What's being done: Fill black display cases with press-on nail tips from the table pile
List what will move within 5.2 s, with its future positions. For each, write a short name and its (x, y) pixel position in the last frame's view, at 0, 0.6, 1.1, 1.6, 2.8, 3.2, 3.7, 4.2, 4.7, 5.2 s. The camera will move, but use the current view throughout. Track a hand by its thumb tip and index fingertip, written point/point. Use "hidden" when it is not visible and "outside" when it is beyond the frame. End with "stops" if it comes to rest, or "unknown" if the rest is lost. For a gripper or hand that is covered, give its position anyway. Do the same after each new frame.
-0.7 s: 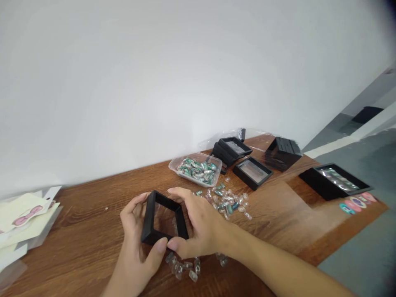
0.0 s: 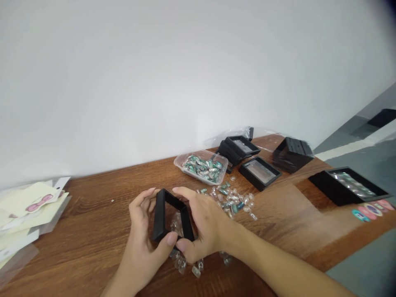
black hinged display case with clear windows: (172, 219) (172, 219) (158, 213) (166, 202) (163, 193) (154, 184) (162, 186) (159, 188) (158, 189) (162, 194)
left hand: (174, 226)/(153, 191) (170, 225)/(154, 190) (142, 208)/(135, 185) (138, 238)/(136, 183) (155, 219)/(142, 183) (152, 197)/(133, 181) (170, 207)/(145, 184) (167, 211)/(146, 182) (162, 215)/(146, 186) (163, 223)/(149, 198)
right hand: (174, 248)/(172, 192) (174, 244)/(184, 201) (174, 238)/(179, 184) (202, 171)/(198, 180) (196, 177)/(192, 172) (184, 230)/(185, 222) (188, 250)/(187, 242) (187, 245)/(185, 242) (181, 240)/(177, 237) (186, 239)/(183, 236)

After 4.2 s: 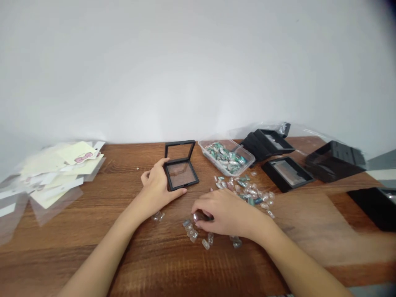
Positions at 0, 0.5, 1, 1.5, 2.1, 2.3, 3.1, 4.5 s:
black hinged display case with clear windows: (180, 167) (179, 167) (183, 172) (197, 185) (197, 185) (197, 185) (199, 186) (187, 175)
pink glitter nail tip: (196, 217) (193, 216) (195, 215) (191, 203) (190, 205) (190, 204) (189, 193) (178, 180)
left hand: (185, 188)/(170, 159) (180, 190)/(169, 162) (180, 197)/(171, 173) (189, 212)/(186, 188) (190, 218)/(185, 191) (190, 218)/(185, 192) (191, 221)/(187, 192) (183, 199)/(177, 175)
right hand: (201, 222)/(200, 218) (196, 216)/(192, 212) (201, 216)/(198, 213) (196, 206)/(194, 202) (195, 207)/(194, 202) (195, 206)/(194, 201) (193, 195)/(191, 191) (200, 215)/(198, 214)

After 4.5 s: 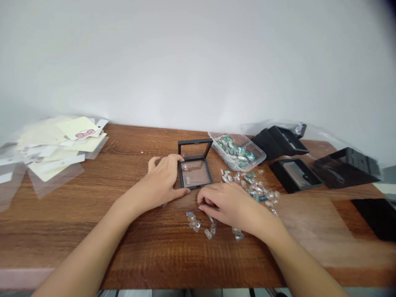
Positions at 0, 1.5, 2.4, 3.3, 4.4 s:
black hinged display case with clear windows: (195, 165) (198, 172) stops
pink glitter nail tip: (185, 168) (188, 176) stops
left hand: (188, 188)/(184, 164) (193, 200)/(190, 171) (189, 197)/(188, 170) (193, 200)/(190, 173) (191, 196)/(190, 172)
right hand: (205, 205)/(203, 205) (205, 191)/(203, 188) (204, 200)/(203, 197) (212, 191)/(210, 189) (201, 220)/(204, 218)

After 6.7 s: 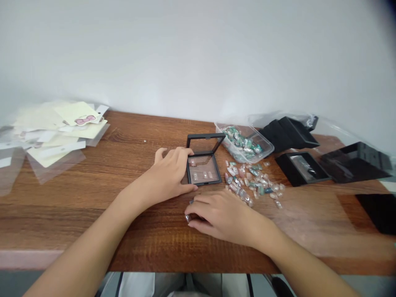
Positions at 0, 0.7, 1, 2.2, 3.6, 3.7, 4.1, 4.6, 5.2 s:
silver glitter nail tip: (187, 218) (202, 183) (202, 182) (199, 173) (199, 173) (199, 173) (198, 172) (203, 180) (202, 179)
small clear nail tip: hidden hidden hidden (233, 201) (218, 194) (218, 194) (217, 192) (212, 180) (212, 180)
right hand: (192, 221)/(192, 218) (206, 186)/(205, 182) (205, 186)/(205, 182) (240, 203)/(234, 202) (224, 197)/(220, 192) (224, 197)/(220, 191) (221, 192)/(219, 192) (216, 183)/(212, 181) (217, 182)/(212, 180)

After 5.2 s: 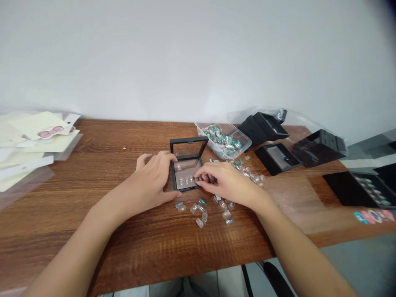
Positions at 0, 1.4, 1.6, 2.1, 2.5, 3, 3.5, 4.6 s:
right hand: (201, 181)/(197, 180) (206, 180)/(203, 179) (206, 181)/(202, 178) (216, 180)/(213, 179) (226, 187)/(219, 189) (217, 183)/(217, 182) (223, 193)/(219, 192) (218, 175)/(222, 173)

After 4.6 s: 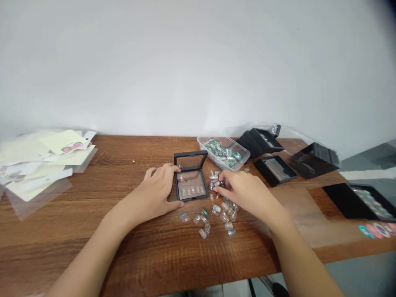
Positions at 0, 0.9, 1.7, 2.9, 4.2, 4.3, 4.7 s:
right hand: (218, 186)/(223, 184) (214, 185)/(210, 182) (214, 182)/(215, 186) (215, 188)/(213, 187) (230, 191)/(224, 191) (244, 176)/(239, 180) (257, 152)/(252, 155)

